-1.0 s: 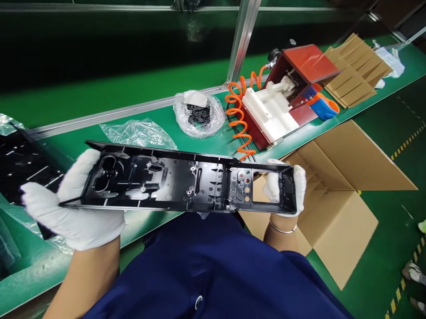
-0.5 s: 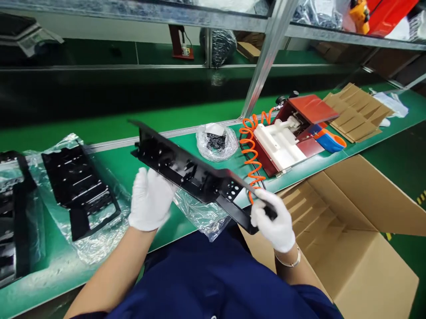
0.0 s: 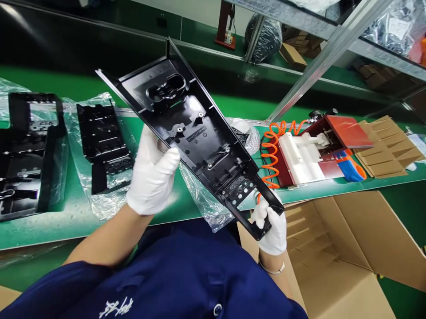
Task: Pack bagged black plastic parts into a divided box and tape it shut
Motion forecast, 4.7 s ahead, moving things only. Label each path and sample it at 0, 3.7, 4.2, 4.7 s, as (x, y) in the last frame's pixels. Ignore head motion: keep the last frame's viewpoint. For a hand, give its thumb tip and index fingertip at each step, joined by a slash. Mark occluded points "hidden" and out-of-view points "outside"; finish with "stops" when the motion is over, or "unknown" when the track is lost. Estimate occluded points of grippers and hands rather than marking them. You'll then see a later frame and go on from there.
long black plastic housing: (196, 146) (206, 186) (201, 187) (207, 188)
left hand: (185, 153)/(180, 122) (144, 167)/(162, 144) unknown
right hand: (266, 206)/(265, 197) (275, 209)/(261, 205) (274, 210)/(257, 201) (275, 208)/(258, 219)

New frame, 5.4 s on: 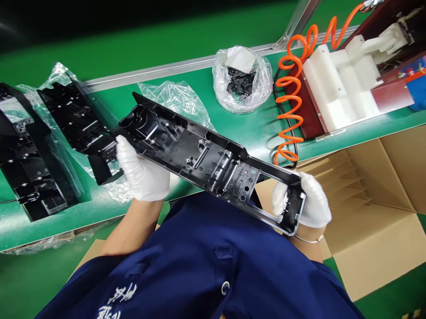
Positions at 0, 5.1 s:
long black plastic housing: (208, 165) outside
left hand: (125, 135)/(143, 125) outside

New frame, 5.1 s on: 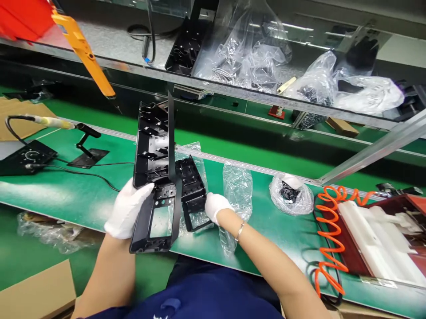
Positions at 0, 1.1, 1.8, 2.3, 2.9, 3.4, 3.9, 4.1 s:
long black plastic housing: (155, 173) (298, 240) (308, 261) (303, 254) (305, 257) (283, 244) (295, 246) (268, 227)
left hand: (158, 182)/(154, 174) (249, 194)/(248, 177) (255, 213)/(252, 194) (247, 204)/(249, 191) (241, 197)/(246, 189) unknown

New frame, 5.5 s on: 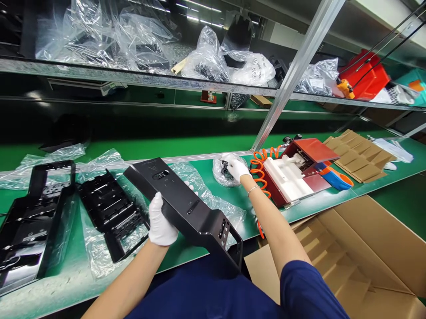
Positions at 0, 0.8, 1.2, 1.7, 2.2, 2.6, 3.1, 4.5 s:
long black plastic housing: (185, 209) (211, 212) (214, 215) (214, 217) (213, 217) (215, 218) (213, 217) (326, 233)
small black plastic insert: hidden (219, 164) (200, 171) (198, 173) (195, 174) (197, 175) (197, 176) hidden
empty clear plastic bag: (203, 191) (203, 191) (203, 191) (203, 191) (203, 191) (203, 191) (203, 191) (192, 195)
left hand: (160, 189)/(178, 183) (187, 186)/(209, 177) (192, 187)/(210, 181) (191, 186)/(209, 182) (193, 188)/(207, 185) (194, 189)/(206, 186) (188, 192)/(205, 186) (228, 215)/(227, 209)
right hand: (224, 165)/(226, 167) (219, 162)/(225, 165) (204, 168)/(208, 172) (198, 168)/(202, 160) (191, 168)/(193, 166) (194, 169)/(197, 165) unknown

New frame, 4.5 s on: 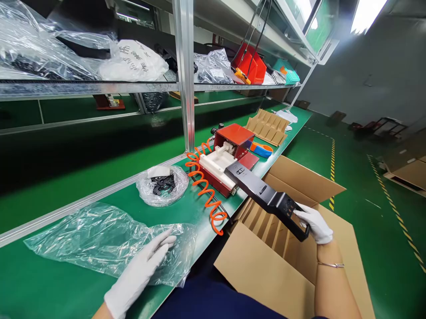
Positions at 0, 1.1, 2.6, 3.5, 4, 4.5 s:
long black plastic housing: (266, 197) (241, 174) (241, 174) (243, 175) (275, 193) (223, 227)
empty clear plastic bag: (116, 244) (111, 247) (128, 252) (129, 249) (127, 253) (78, 289)
left hand: (168, 243)/(172, 231) (157, 241)/(164, 232) (142, 243)/(137, 230) (141, 243)/(137, 230) (143, 243)/(139, 229) (184, 278)/(181, 267)
right hand: (293, 210)/(289, 202) (252, 153)/(245, 149) (284, 197)/(277, 193) (273, 196)/(277, 192) (316, 219)/(324, 208) (264, 170)/(264, 148)

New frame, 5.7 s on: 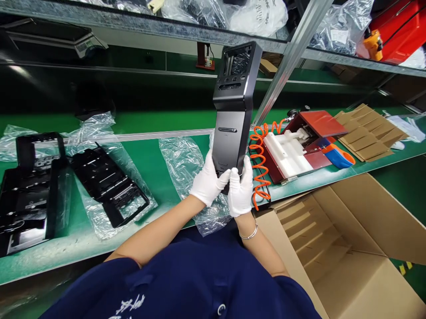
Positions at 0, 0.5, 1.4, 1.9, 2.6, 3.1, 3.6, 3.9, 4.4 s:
long black plastic housing: (233, 120) (228, 122) (211, 150) (227, 162) (251, 167) (262, 175) (258, 189) (242, 188) (240, 189)
left hand: (232, 171)/(215, 148) (220, 162)/(217, 149) (198, 138)/(221, 152) (214, 153)/(223, 158) (222, 172)/(211, 168) (204, 156)/(203, 149) (196, 166)/(199, 167) (188, 165)/(190, 164) (185, 165)/(188, 165)
right hand: (234, 170)/(244, 155) (232, 168)/(243, 154) (219, 203)/(218, 185) (241, 156)/(243, 170) (301, 174)/(308, 151) (329, 187)/(330, 180) (325, 204)/(335, 193) (316, 203)/(311, 187) (306, 201)/(308, 187)

